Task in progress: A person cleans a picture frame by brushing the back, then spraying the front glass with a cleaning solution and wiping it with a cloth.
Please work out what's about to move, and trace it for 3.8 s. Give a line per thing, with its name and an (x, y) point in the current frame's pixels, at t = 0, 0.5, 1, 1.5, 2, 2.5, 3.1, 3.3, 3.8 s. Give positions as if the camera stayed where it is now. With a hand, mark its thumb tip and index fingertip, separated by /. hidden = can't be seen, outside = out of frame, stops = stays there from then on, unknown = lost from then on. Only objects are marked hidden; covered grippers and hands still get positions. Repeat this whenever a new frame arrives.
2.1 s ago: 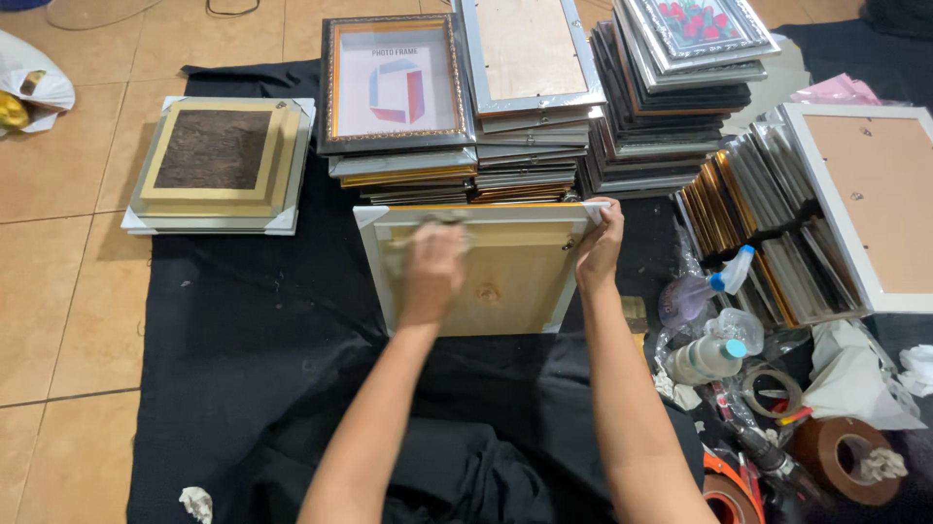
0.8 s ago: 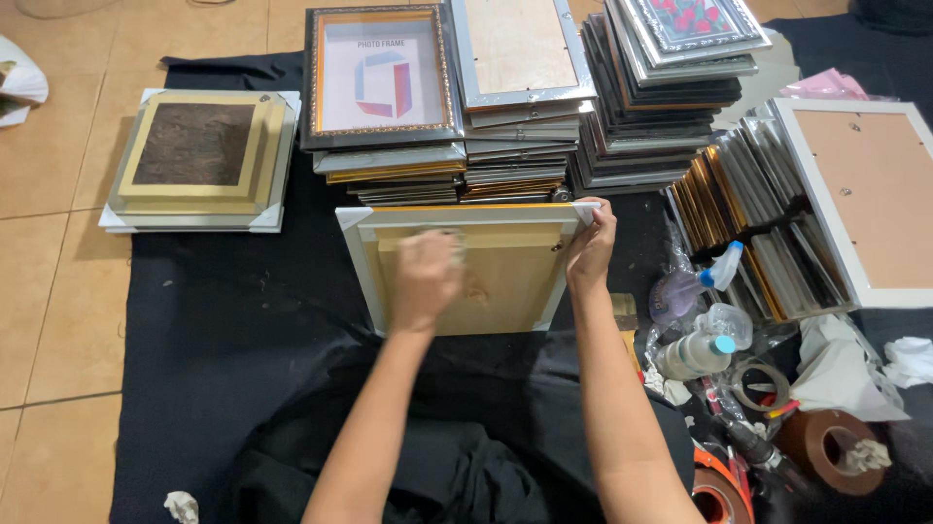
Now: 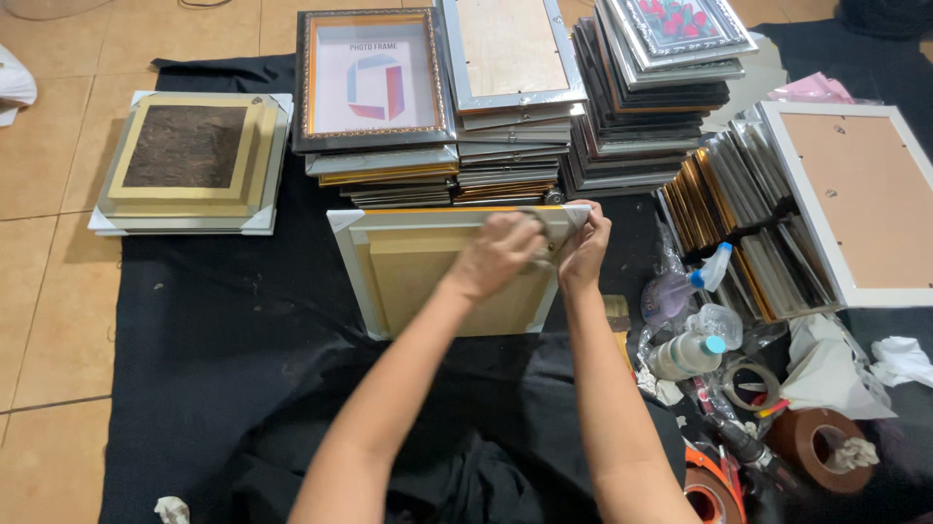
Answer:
white-edged picture frame with taped wooden back: (458, 274) (460, 274) (470, 274) (456, 239) (497, 262) (520, 268) (488, 274) (479, 275) (480, 271)
grey-beige wiping cloth: (531, 234) (328, 275) (350, 270) (423, 183) (477, 212) (435, 226) (396, 216) (386, 213) (398, 202)
left hand: (533, 249)/(541, 244) (329, 285)/(331, 274) (358, 254)/(356, 249) (451, 181)/(439, 175) (526, 200)/(540, 193) (472, 224)/(475, 208) (390, 219)/(399, 221) (375, 218)/(391, 221) (397, 208)/(398, 181)
right hand: (593, 210)/(574, 206) (592, 210)/(575, 207) (605, 204)/(593, 208) (605, 260)/(592, 258) (634, 187)/(611, 170) (676, 209)/(641, 205) (638, 206)/(608, 208) (623, 204)/(592, 204) (620, 218)/(582, 220)

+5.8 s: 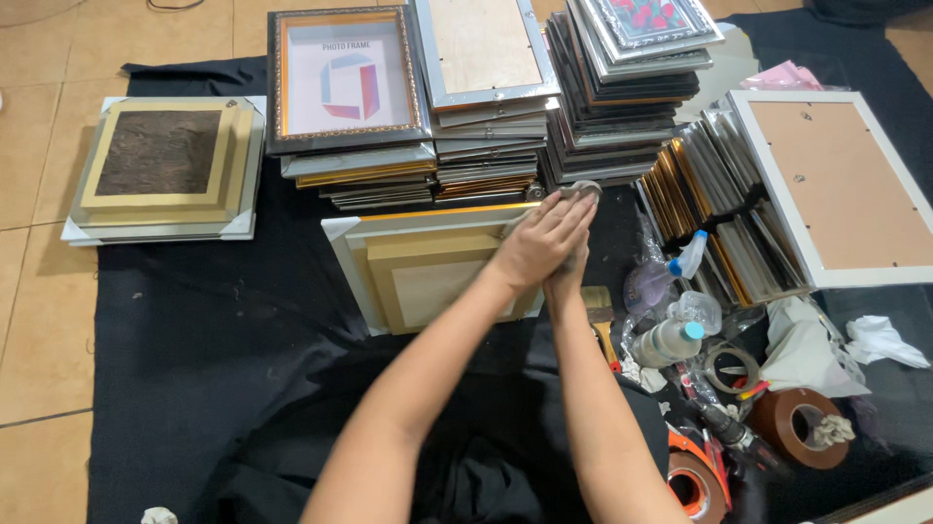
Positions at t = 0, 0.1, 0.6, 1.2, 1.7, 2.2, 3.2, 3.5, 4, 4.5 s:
grey-beige wiping cloth: (571, 201) (552, 223) (512, 239) (430, 231) (356, 240) (355, 272) (452, 241) (472, 235) (417, 250) (462, 247)
left hand: (574, 223)/(580, 207) (551, 233)/(556, 228) (569, 237)/(566, 221) (443, 245)/(444, 230) (363, 252)/(361, 239) (353, 277)/(346, 265) (501, 238)/(506, 222) (519, 241)/(522, 238) (451, 262)/(445, 244) (476, 254)/(475, 249)

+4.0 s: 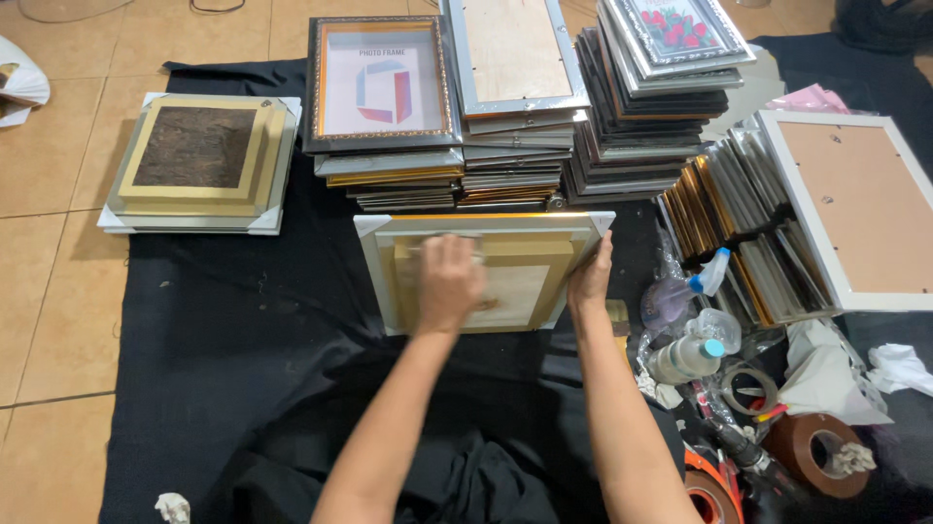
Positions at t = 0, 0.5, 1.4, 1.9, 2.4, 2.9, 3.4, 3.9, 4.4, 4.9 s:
white-edged picture frame with taped wooden back: (480, 274) (482, 274) (479, 276) (478, 273) (482, 277) (482, 279) (473, 255) (450, 259) (464, 269) (469, 272)
grey-beige wiping cloth: (445, 252) (489, 251) (433, 237) (539, 250) (374, 237) (378, 295) (361, 242) (400, 217) (442, 223) (455, 229)
left hand: (477, 266)/(473, 247) (503, 259)/(502, 254) (459, 246)/(452, 236) (565, 256)/(569, 254) (380, 246)/(370, 235) (365, 276)/(357, 263) (383, 218)/(379, 223) (480, 188)/(472, 189) (533, 203)/(513, 206) (543, 215)/(524, 208)
right hand: (611, 224)/(582, 228) (611, 225)/(583, 226) (612, 231)/(583, 229) (610, 227)/(583, 228) (615, 235)/(588, 228) (615, 235)/(585, 224) (619, 248)/(593, 248) (545, 313)/(540, 309) (534, 323)/(541, 315) (599, 230)/(576, 227)

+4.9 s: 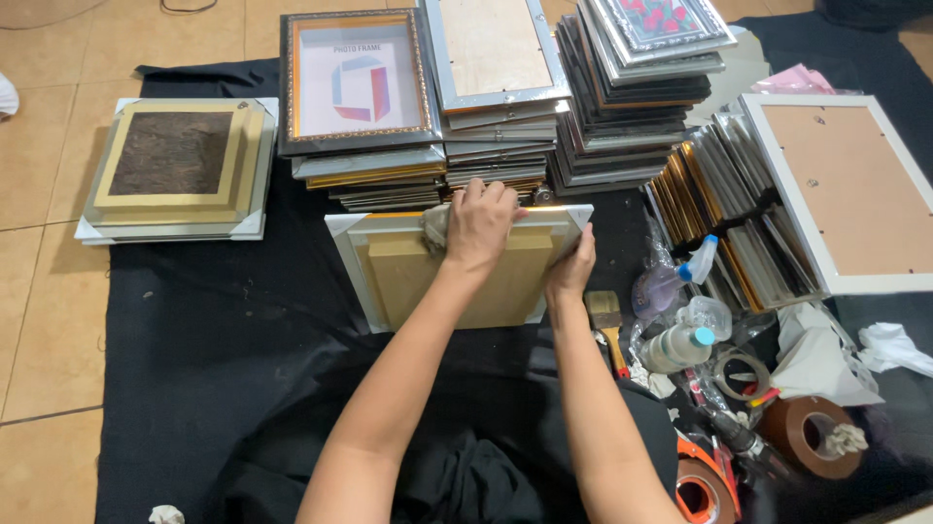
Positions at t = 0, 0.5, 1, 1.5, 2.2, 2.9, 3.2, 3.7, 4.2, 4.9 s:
grey-beige wiping cloth: (442, 226) (498, 209) (481, 209) (355, 218) (357, 231) (364, 228) (406, 260) (455, 236) (532, 236) (394, 262)
left hand: (531, 207)/(511, 201) (534, 220)/(550, 200) (512, 220)/(531, 201) (389, 227)/(401, 204) (366, 245)/(364, 229) (372, 233)/(366, 223) (461, 234)/(462, 224) (504, 232)/(506, 221) (585, 245)/(584, 242) (444, 243)/(437, 243)
right hand: (589, 221)/(566, 218) (586, 220)/(567, 228) (586, 222)/(570, 232) stops

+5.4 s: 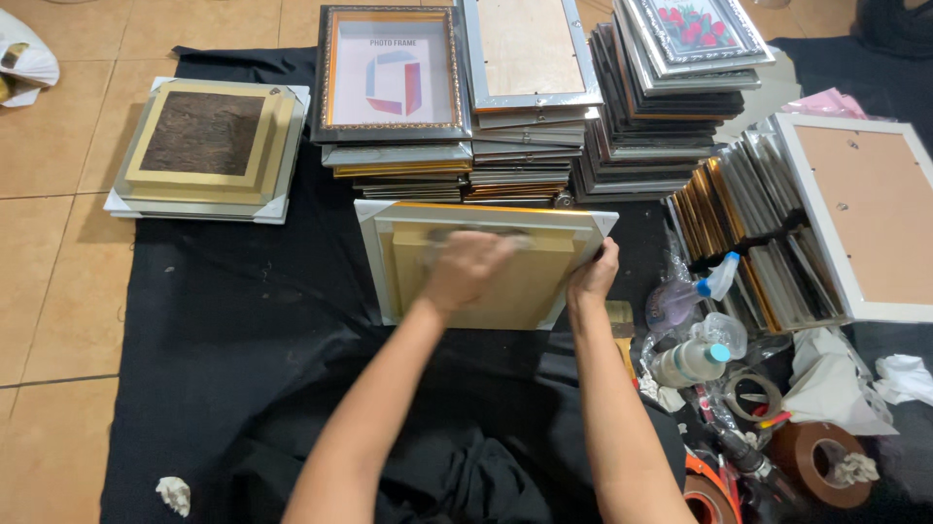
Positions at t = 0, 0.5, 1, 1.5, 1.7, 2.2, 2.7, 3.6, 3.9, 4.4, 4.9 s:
grey-beige wiping cloth: (469, 243) (365, 231) (366, 241) (360, 207) (353, 199) (357, 226) (481, 245) (441, 281) (506, 270) (390, 255) (386, 290)
left hand: (504, 254)/(505, 250) (385, 238)/(380, 232) (372, 246)/(371, 247) (354, 221)/(353, 210) (348, 217)/(350, 203) (335, 210)/(342, 199) (555, 225)/(567, 209) (523, 267)/(530, 259) (566, 276)/(580, 275) (385, 264)/(392, 247) (346, 241)/(368, 239)
right hand: (606, 234)/(595, 242) (603, 234)/(592, 244) (603, 237)/(593, 241) (604, 240)/(594, 243) (606, 241)/(596, 245) (604, 237)/(594, 245) (608, 236)/(596, 248) (605, 239)/(594, 252) (603, 240)/(593, 250) (605, 243)/(596, 251) (577, 228)/(582, 212)

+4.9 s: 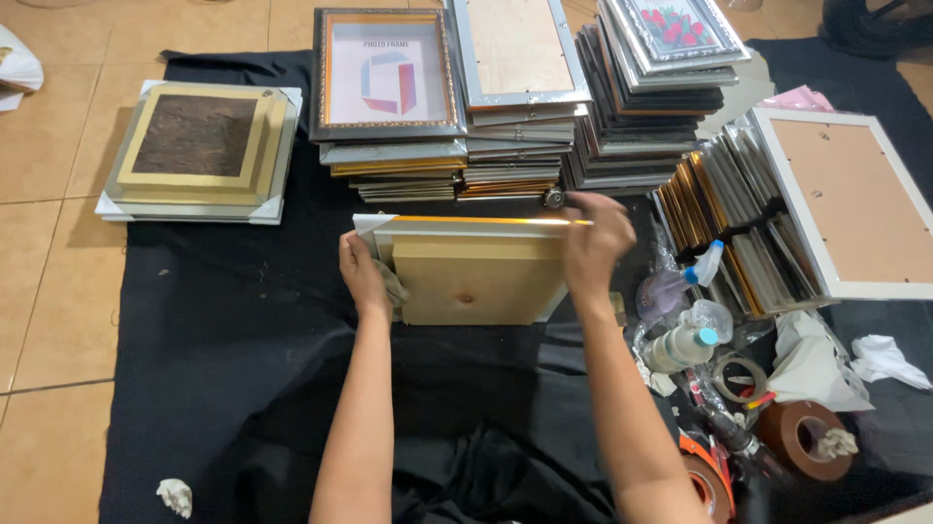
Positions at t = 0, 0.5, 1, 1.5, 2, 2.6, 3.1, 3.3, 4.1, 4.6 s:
white-edged picture frame with taped wooden back: (471, 271) (482, 270) (468, 234) (483, 255) (488, 256) (484, 264) stops
grey-beige wiping cloth: (388, 282) (397, 314) (344, 220) (386, 215) (406, 210) (415, 209) (472, 212) (405, 212) (386, 243) (537, 238)
left hand: (348, 235)/(368, 233) (363, 266)/(376, 270) (456, 166)/(435, 173) (507, 188)/(481, 186) (521, 194)/(503, 179) (493, 240)/(496, 207) (550, 252)/(571, 220) (451, 243)/(466, 218) (428, 244)/(427, 240) (568, 243)/(573, 244)
right hand: (573, 216)/(577, 200) (505, 225)/(506, 221) (601, 224)/(584, 228) (584, 258)/(570, 258) (606, 222)/(578, 221) (597, 227)/(581, 232) (597, 223)/(582, 234) (594, 225)/(579, 235) stops

